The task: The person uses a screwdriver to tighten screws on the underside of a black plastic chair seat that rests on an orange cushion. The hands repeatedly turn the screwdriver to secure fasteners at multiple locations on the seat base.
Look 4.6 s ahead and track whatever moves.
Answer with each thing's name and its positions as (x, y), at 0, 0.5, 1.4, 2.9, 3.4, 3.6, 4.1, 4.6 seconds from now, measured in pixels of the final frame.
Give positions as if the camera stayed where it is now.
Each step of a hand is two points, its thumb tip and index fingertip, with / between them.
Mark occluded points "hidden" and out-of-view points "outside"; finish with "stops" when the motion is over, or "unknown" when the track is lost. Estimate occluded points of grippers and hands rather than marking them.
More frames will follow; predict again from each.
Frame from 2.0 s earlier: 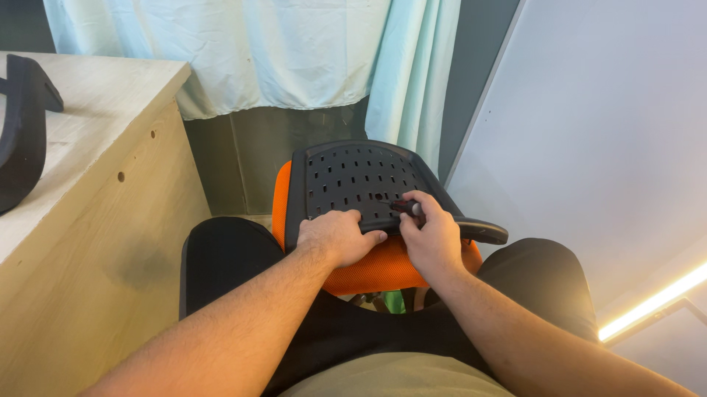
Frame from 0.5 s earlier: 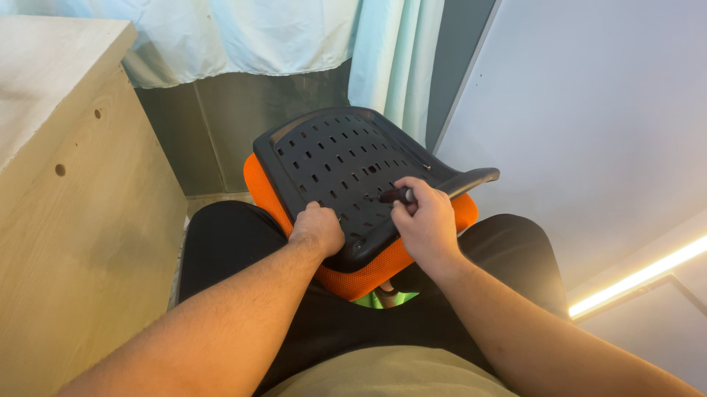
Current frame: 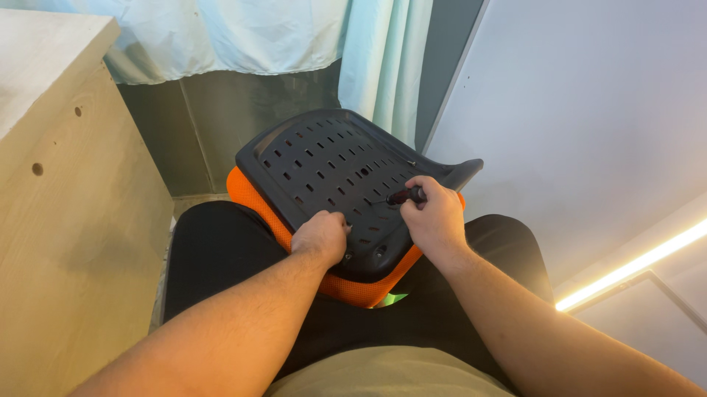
red and black screwdriver: (402, 197) (406, 195) (403, 201) (397, 202) (392, 203) (391, 206) (398, 197) (403, 173)
small metal screw: (348, 228) (357, 221) hidden (380, 246) hidden hidden hidden (373, 229)
left hand: (348, 229)/(341, 228) (351, 219)/(354, 222) (356, 260)/(357, 256) (378, 247)/(377, 240) (372, 245)/(374, 247) (374, 247)/(374, 242) (374, 243)/(380, 234) (375, 241)/(371, 237)
right hand: (408, 204)/(411, 188) (415, 197)/(419, 182) (406, 208)/(413, 191) (400, 210)/(405, 190) (398, 211)/(403, 191) (397, 212)/(401, 192) (406, 183)/(414, 174) (410, 133)/(413, 114)

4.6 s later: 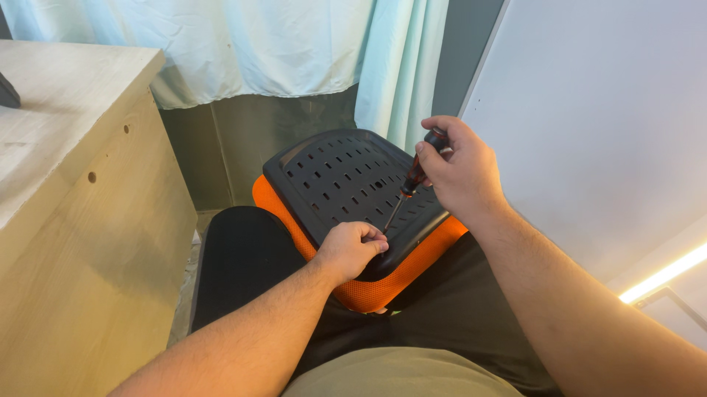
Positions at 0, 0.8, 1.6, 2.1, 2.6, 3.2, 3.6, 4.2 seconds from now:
red and black screwdriver: (412, 181) (406, 186) (400, 189) (399, 191) (400, 185) (403, 193) stops
small metal screw: (383, 236) (380, 239) (383, 250) (387, 247) stops
left hand: (385, 247)/(381, 244) (381, 244)/(384, 242) (346, 263)/(352, 258) (389, 253)/(392, 235) (392, 251)/(388, 246) (394, 254)/(390, 250) stops
right hand: (419, 143)/(422, 126) (412, 151)/(414, 132) (408, 160)/(409, 127) (400, 160)/(400, 133) (416, 146)/(398, 132) (400, 153)/(394, 136) (405, 150)/(396, 135) (405, 153)/(399, 134)

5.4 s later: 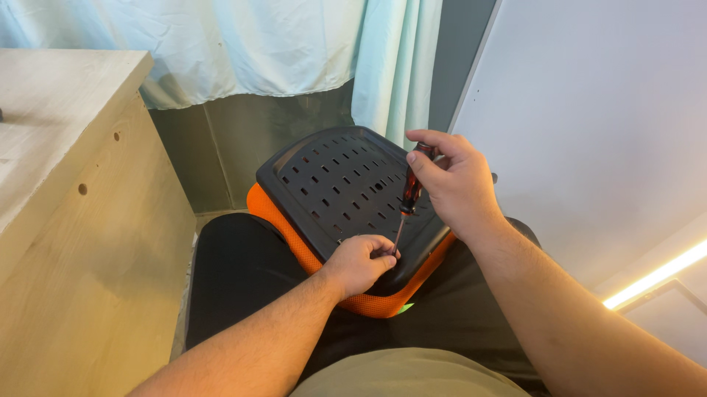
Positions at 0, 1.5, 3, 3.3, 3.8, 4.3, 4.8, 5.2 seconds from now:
left hand: (397, 261)/(396, 258) (392, 258)/(385, 252) (411, 204)/(411, 193) (414, 202)/(413, 195) (408, 192)/(413, 192) (414, 194)/(414, 190) (412, 198)/(406, 186) (414, 195)/(414, 185)
right hand: (415, 156)/(411, 137) (400, 162)/(396, 142) (433, 142)/(406, 143) (432, 143)/(405, 144) (436, 140)/(411, 144) (431, 146)/(420, 149) (421, 144)/(418, 145) (435, 148)/(412, 147)

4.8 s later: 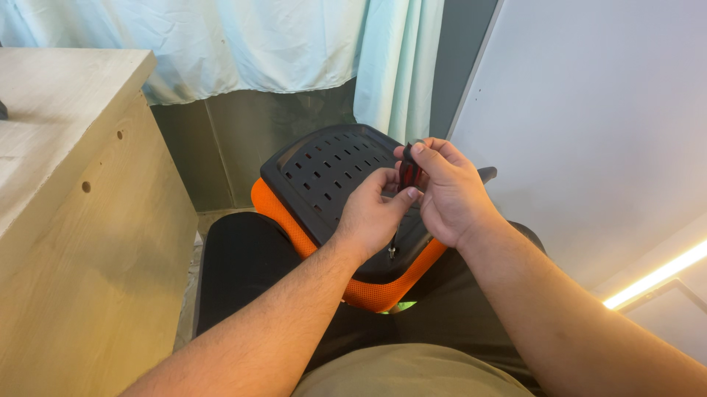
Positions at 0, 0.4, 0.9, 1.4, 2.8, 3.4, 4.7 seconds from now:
right hand: (421, 139)/(417, 140) (435, 143)/(411, 143) (432, 142)/(409, 146) (426, 142)/(405, 140) (416, 147)/(409, 146) (414, 147)/(415, 142) (420, 144)/(412, 146)

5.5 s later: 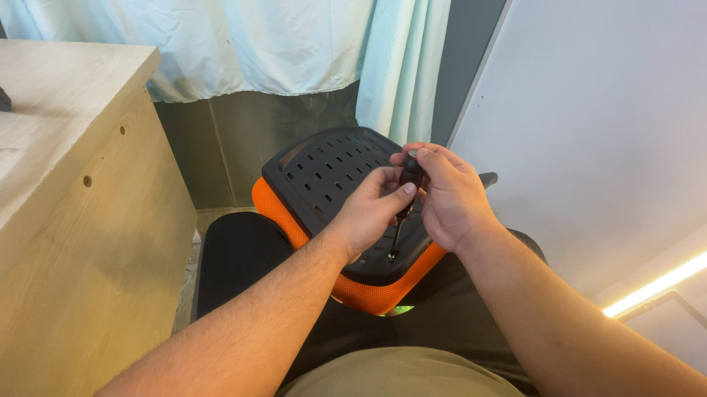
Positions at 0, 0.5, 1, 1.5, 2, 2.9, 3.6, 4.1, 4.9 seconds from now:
left hand: (407, 184)/(412, 183) (407, 184)/(413, 184) (408, 191)/(416, 185) (406, 193)/(413, 181) (410, 198)/(409, 185) (408, 198)/(410, 184) (409, 200)/(411, 193) (404, 268)/(394, 251) (405, 279)/(390, 251)
right hand: (425, 153)/(411, 152) (427, 151)/(407, 149) (432, 150)/(407, 153) (431, 150)/(409, 149) (420, 153)/(412, 151) (426, 156)/(408, 151) (419, 151)/(406, 151) (405, 175)/(401, 173) (398, 183)/(397, 182)

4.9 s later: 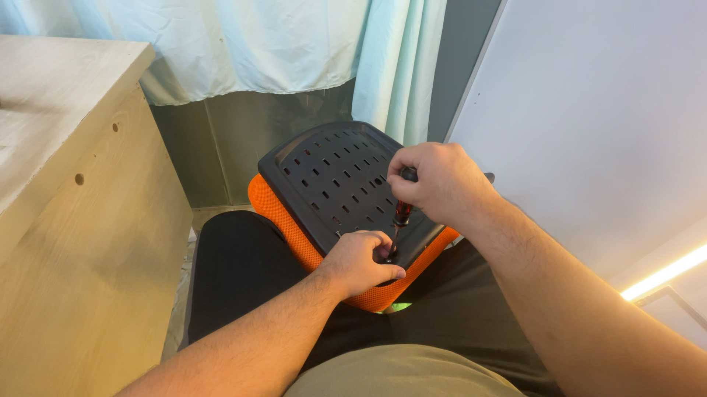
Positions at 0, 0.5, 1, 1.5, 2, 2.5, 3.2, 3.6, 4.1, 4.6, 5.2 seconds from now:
red and black screwdriver: (403, 207) (417, 202) (441, 198) (434, 214) (425, 218) (420, 219) (425, 217) (429, 218) (427, 219) (427, 219) (418, 218)
small metal screw: (338, 234) (338, 234) (338, 234) (338, 234) hidden hidden hidden hidden hidden (377, 257) (380, 255)
left hand: (403, 278)/(388, 251) (369, 243)/(373, 228) (386, 247)/(388, 247) (402, 243)/(406, 243) (355, 244)/(356, 231) (342, 231)/(336, 230) (352, 245)/(360, 238) (367, 245)/(360, 244) (371, 262)/(373, 261) (380, 261)/(377, 257) (379, 258)/(379, 253)
right hand: (397, 182)/(395, 181) (413, 173)/(429, 158) (451, 165)/(463, 162) (437, 190)/(445, 188) (434, 192)/(440, 191) (429, 196)/(436, 194) (431, 194)/(440, 196) (435, 193)/(444, 195) (434, 194)/(443, 196) (435, 196)/(444, 198) (421, 192)/(430, 187)

